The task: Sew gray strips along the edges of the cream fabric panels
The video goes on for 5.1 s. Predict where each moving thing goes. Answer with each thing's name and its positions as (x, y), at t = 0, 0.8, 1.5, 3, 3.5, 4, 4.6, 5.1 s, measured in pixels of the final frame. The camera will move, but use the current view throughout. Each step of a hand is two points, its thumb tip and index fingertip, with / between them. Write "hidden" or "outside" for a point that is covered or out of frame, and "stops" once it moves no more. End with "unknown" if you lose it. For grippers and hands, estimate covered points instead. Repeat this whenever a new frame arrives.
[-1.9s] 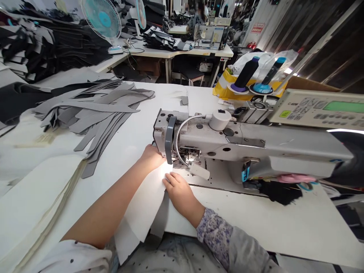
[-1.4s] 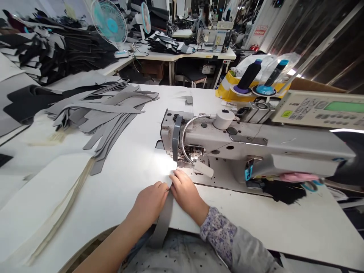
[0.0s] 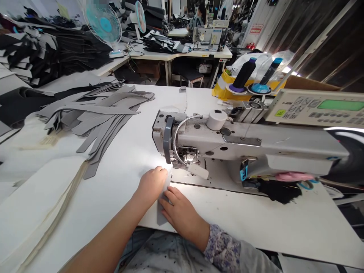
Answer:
cream fabric panel: (144, 146) (147, 133) (148, 128) hidden hidden hidden hidden hidden
gray fabric strip: (167, 184) (167, 176) (166, 177) hidden hidden hidden hidden hidden
gray fabric strip: hidden hidden hidden hidden hidden (152, 193) (164, 207) (170, 209)
left hand: (159, 177)/(162, 182) (166, 169)/(169, 171) (161, 172)/(165, 173) unknown
right hand: (161, 211)/(160, 201) (163, 198)/(162, 187) (162, 198)/(161, 187) (167, 182)/(162, 179) unknown

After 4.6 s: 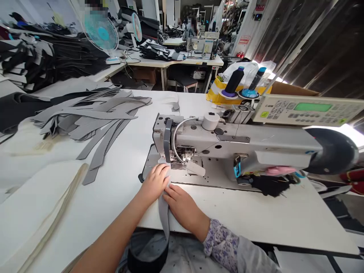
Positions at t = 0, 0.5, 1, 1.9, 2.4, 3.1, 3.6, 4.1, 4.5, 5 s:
gray fabric strip: (163, 208) (170, 209) (167, 209) (155, 205) (156, 196) (159, 197) (158, 197) (154, 227) (160, 230) (159, 227)
cream fabric panel: hidden hidden hidden hidden hidden (6, 222) (14, 222) (128, 201) (138, 221) (139, 219)
right hand: (168, 202)/(162, 198) (176, 204)/(166, 200) (172, 205)/(165, 201) (163, 198)/(157, 188) (152, 232)/(144, 228) (154, 246)/(150, 245) (158, 248)/(149, 250) (162, 206)/(153, 199) (162, 206)/(159, 207) (163, 200)/(161, 200)

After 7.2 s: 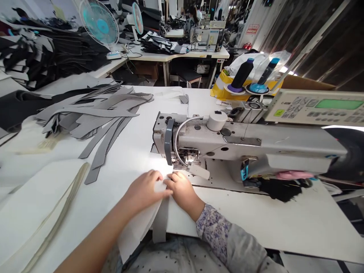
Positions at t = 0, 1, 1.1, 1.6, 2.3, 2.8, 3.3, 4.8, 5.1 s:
gray fabric strip: (161, 218) (165, 211) (164, 210) (166, 200) (168, 183) (169, 181) (165, 181) (180, 104) (180, 104)
cream fabric panel: (145, 193) (146, 160) (146, 158) (145, 148) (146, 136) (148, 130) (148, 125) (156, 115) hidden
left hand: (166, 185)/(162, 179) (159, 186)/(163, 189) (158, 187)/(163, 189) (159, 180)/(165, 179) (162, 179)/(166, 179) (165, 172)/(169, 170) (165, 171)/(169, 171) (146, 146)/(148, 144) (95, 156)/(99, 152)
right hand: (167, 183)/(166, 184) (164, 217)/(161, 210) (164, 215)/(159, 205) (166, 201)/(163, 194) (164, 206)/(163, 195) (164, 198)/(162, 188) (166, 190)/(165, 184) (171, 185)/(166, 180) (171, 184)/(166, 180)

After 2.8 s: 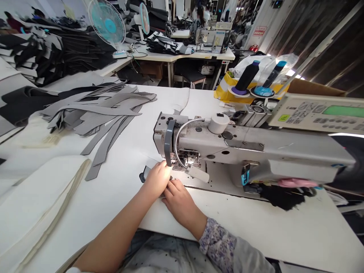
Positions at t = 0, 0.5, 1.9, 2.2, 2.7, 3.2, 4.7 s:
gray fabric strip: (168, 182) (164, 182) (182, 105) (182, 105) (182, 105) (182, 105) hidden
cream fabric panel: (148, 130) (149, 125) (158, 115) hidden hidden hidden hidden
gray fabric strip: hidden hidden hidden (103, 135) (153, 217) (162, 214) (160, 216)
left hand: (164, 172)/(169, 171) (164, 172)/(168, 172) (147, 146)/(149, 144) (96, 154)/(100, 150) (149, 266)/outside (164, 181)/(169, 171) outside
right hand: (162, 199)/(160, 189) (165, 191)/(164, 186) (170, 186)/(164, 181) (169, 185)/(164, 181) (156, 205)/(148, 202) (163, 231)/(152, 222) (171, 212)/(154, 201)

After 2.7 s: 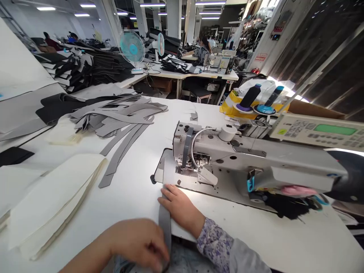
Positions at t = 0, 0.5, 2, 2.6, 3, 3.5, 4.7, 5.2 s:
gray fabric strip: (165, 214) (171, 213) (169, 216) (172, 202) (171, 201) (168, 205) (172, 222) (171, 222)
cream fabric panel: hidden hidden outside outside (48, 199) (62, 196) (152, 215) (152, 212)
left hand: (163, 255)/(166, 265) (175, 183)/(179, 174) outside outside (54, 220)/(59, 210) (48, 196)/(47, 200) (172, 174)/(167, 174) (173, 171)/(170, 170)
right hand: (166, 205)/(159, 201) (172, 231)/(162, 220) (179, 214)/(164, 201) (167, 248)/(157, 244) (172, 247)/(159, 247) (171, 235)/(161, 231) (176, 200)/(170, 192) (176, 196)/(172, 191)

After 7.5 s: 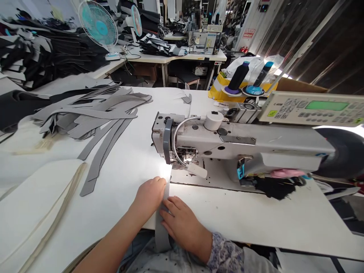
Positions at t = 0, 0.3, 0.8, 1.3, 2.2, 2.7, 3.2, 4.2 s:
gray fabric strip: (163, 209) (164, 203) (164, 192) (164, 188) (163, 185) (162, 186) (165, 180) hidden
cream fabric panel: (145, 162) (144, 155) (143, 147) (143, 140) (146, 126) (147, 124) (147, 123) hidden
left hand: (158, 186)/(161, 191) (159, 178)/(163, 181) (157, 181)/(158, 185) (161, 177)/(164, 178) (158, 176)/(163, 175) (158, 173)/(164, 173) (163, 172)/(166, 174) unknown
right hand: (162, 223)/(160, 213) (162, 218)/(160, 209) (161, 211)/(162, 205) (161, 206)/(160, 195) (162, 199)/(161, 189) (162, 195)/(161, 187) (165, 187)/(163, 187) (169, 185)/(163, 181)

